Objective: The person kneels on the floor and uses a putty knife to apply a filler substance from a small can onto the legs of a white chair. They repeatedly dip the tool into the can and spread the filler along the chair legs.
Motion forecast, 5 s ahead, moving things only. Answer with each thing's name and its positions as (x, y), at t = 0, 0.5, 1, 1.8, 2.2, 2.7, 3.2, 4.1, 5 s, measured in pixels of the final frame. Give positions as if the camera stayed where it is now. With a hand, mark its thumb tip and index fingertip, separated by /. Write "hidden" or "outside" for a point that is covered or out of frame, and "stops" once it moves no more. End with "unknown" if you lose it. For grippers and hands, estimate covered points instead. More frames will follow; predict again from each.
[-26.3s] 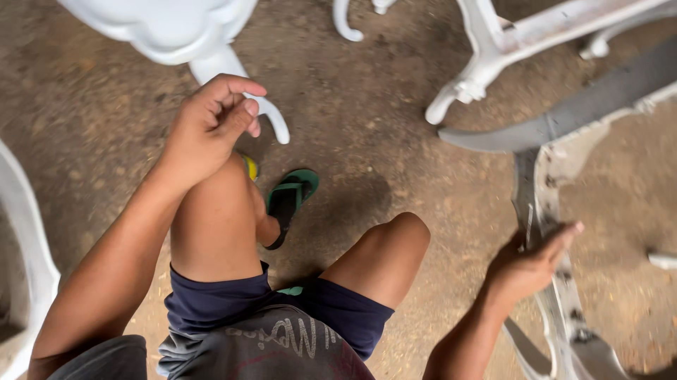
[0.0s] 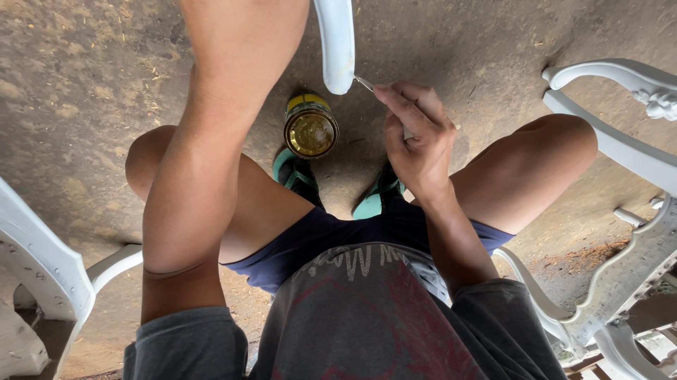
small metal putty knife: (370, 87) (370, 88) (439, 73) outside hidden hidden hidden outside hidden
right hand: (398, 112)/(381, 89) (394, 109)/(376, 90) (442, 92)/(441, 76) outside unknown

